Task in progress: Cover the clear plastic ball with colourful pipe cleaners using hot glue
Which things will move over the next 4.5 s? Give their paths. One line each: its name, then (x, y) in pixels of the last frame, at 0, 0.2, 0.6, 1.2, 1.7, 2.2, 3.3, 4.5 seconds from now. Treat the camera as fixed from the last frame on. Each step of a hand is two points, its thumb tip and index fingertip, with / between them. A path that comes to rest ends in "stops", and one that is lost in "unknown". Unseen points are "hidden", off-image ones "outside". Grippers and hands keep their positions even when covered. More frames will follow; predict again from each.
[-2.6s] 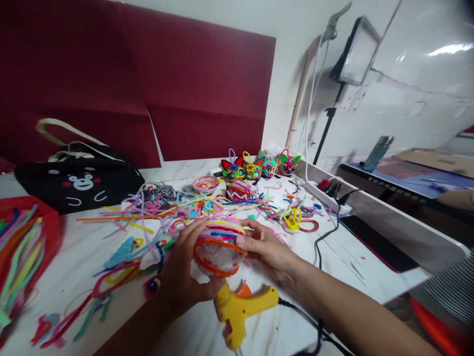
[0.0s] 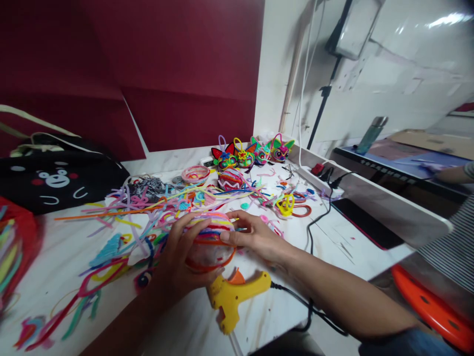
clear plastic ball wrapped in pipe cleaners: (209, 242) (206, 241) (207, 239) (187, 223) (181, 223) (191, 233) (192, 236) (191, 237)
yellow hot glue gun: (230, 296) (230, 296) (230, 296) (225, 297) (239, 300) (248, 274) (255, 272) (253, 275)
left hand: (216, 259)/(209, 224) (214, 256)/(203, 219) (215, 255)/(203, 219) (198, 236)/(176, 204) (195, 236)/(169, 206) (205, 249)/(186, 219) (203, 250)/(186, 222) (206, 252)/(188, 223)
right hand: (217, 239)/(222, 223) (218, 235)/(220, 221) (215, 238)/(219, 218) (253, 317)/(227, 281) (259, 305)/(242, 290) (248, 291)/(237, 271) (255, 281)/(253, 279) (255, 281)/(253, 284)

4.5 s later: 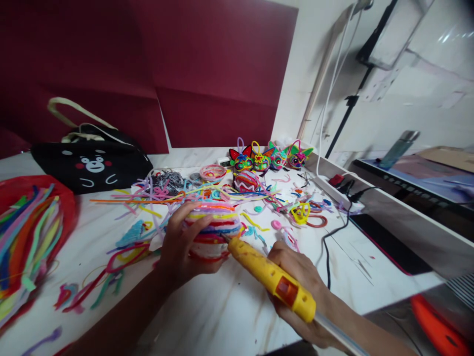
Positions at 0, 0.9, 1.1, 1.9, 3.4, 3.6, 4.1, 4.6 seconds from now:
yellow hot glue gun: (272, 276) (268, 277) (274, 277) (277, 277) (249, 288) stops
right hand: (273, 282)/(271, 285) (273, 286)/(272, 288) (274, 283)/(273, 286) (279, 280)/(278, 285) (248, 272)/(245, 259) (230, 247)/(233, 243) (232, 240)/(233, 245) (237, 240)/(237, 243)

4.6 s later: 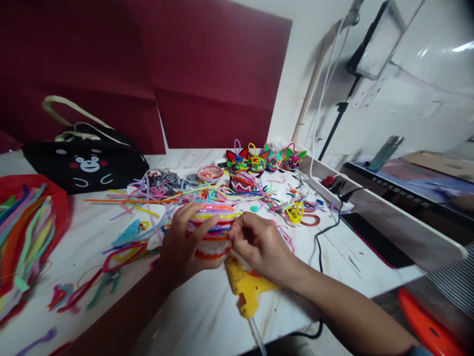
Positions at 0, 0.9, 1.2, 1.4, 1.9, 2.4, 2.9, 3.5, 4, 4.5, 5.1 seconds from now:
clear plastic ball wrapped in pipe cleaners: (211, 230) (218, 238) (221, 239) (222, 239) (225, 239) (226, 238) (226, 238) (228, 236) (225, 238) (222, 237) (218, 231)
left hand: (221, 243)/(218, 219) (225, 251)/(219, 221) (224, 253)/(221, 223) (225, 252)/(222, 223) (225, 252)/(226, 223) (225, 251)/(224, 219) (230, 255)/(226, 221) (232, 264)/(229, 221) (228, 257)/(233, 229) (224, 251)/(230, 232) (219, 246)/(223, 223)
right hand: (235, 236)/(235, 239) (230, 242)/(236, 211) (232, 245)/(233, 216) (232, 247)/(234, 216) (233, 251)/(236, 219) (233, 244)/(235, 219) (234, 241)/(237, 220) (234, 239)/(238, 218) (233, 242)/(238, 215) (228, 248)/(233, 214) (217, 240)/(224, 210)

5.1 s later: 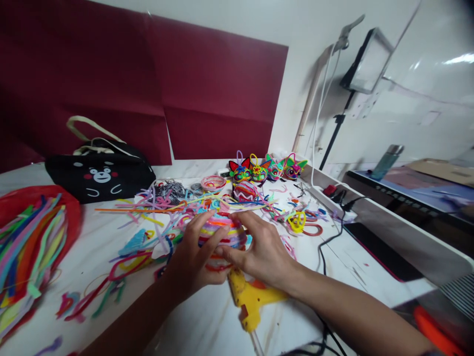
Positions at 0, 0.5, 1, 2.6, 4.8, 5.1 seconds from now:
clear plastic ball wrapped in pipe cleaners: (221, 240) (221, 240) (220, 241) (196, 223) (150, 196) (147, 197)
left hand: (222, 255)/(226, 232) (228, 259)/(225, 228) (229, 260)/(224, 224) (208, 235)/(188, 203) (163, 210)/(122, 176) (160, 209)/(120, 179)
right hand: (220, 249)/(227, 219) (219, 244)/(225, 217) (218, 241)/(223, 219) (233, 214)/(233, 217) (207, 234)/(208, 243) (187, 228)/(187, 230)

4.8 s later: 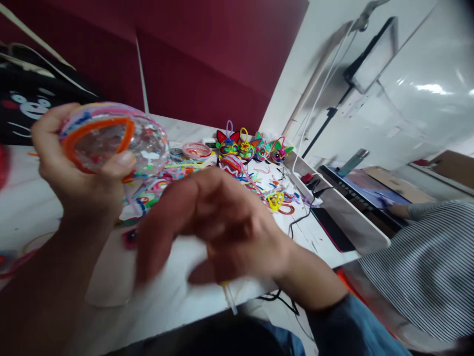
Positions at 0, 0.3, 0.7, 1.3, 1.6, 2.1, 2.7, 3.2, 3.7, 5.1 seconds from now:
clear plastic ball wrapped in pipe cleaners: (115, 143) (110, 143) (116, 147) (122, 149) (123, 151) (120, 149) (144, 160) (170, 174) (178, 179) (181, 178)
left hand: (134, 163)/(68, 107) (130, 161)/(65, 109) (132, 160)/(73, 114) (139, 163)/(83, 117) (138, 164)/(85, 118) (133, 161)/(77, 119) (156, 171)/(116, 130) (180, 185)/(152, 148) (187, 195)/(167, 154) (193, 196)/(157, 148)
right hand: (192, 196)/(191, 205) (161, 193)/(161, 195) (161, 178)/(168, 185) (204, 172)/(215, 176) (198, 176)/(206, 180) (172, 185)/(173, 188) (229, 182)/(236, 186) (245, 190)/(242, 194) (252, 194)/(246, 193) (236, 276)/(223, 256)

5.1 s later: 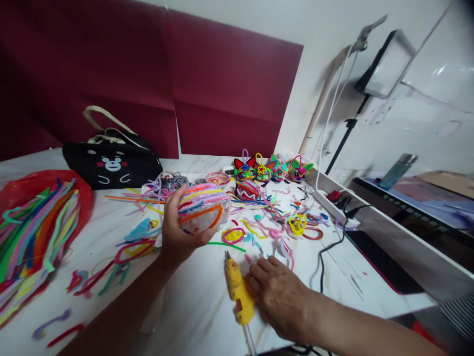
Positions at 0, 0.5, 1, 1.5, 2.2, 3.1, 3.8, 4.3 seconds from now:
clear plastic ball wrapped in pipe cleaners: (203, 209) (204, 209) (211, 216) (211, 216) (209, 215) (203, 212) stops
yellow hot glue gun: (240, 291) (252, 282) (259, 278) (258, 282) (258, 286) (270, 277) (267, 268) (246, 278)
left hand: (213, 224)/(185, 186) (215, 224)/(192, 188) (223, 229)/(204, 196) (223, 230)/(203, 195) (225, 233)/(200, 196) (209, 227)/(185, 187) (214, 225)/(186, 187) (222, 229)/(193, 190)
right hand: (260, 312)/(246, 286) (272, 295)/(255, 275) (264, 291)/(254, 261) (263, 302)/(253, 265) (263, 305)/(251, 269) (267, 294)/(260, 260) (262, 282)/(253, 258) (243, 295)/(233, 273)

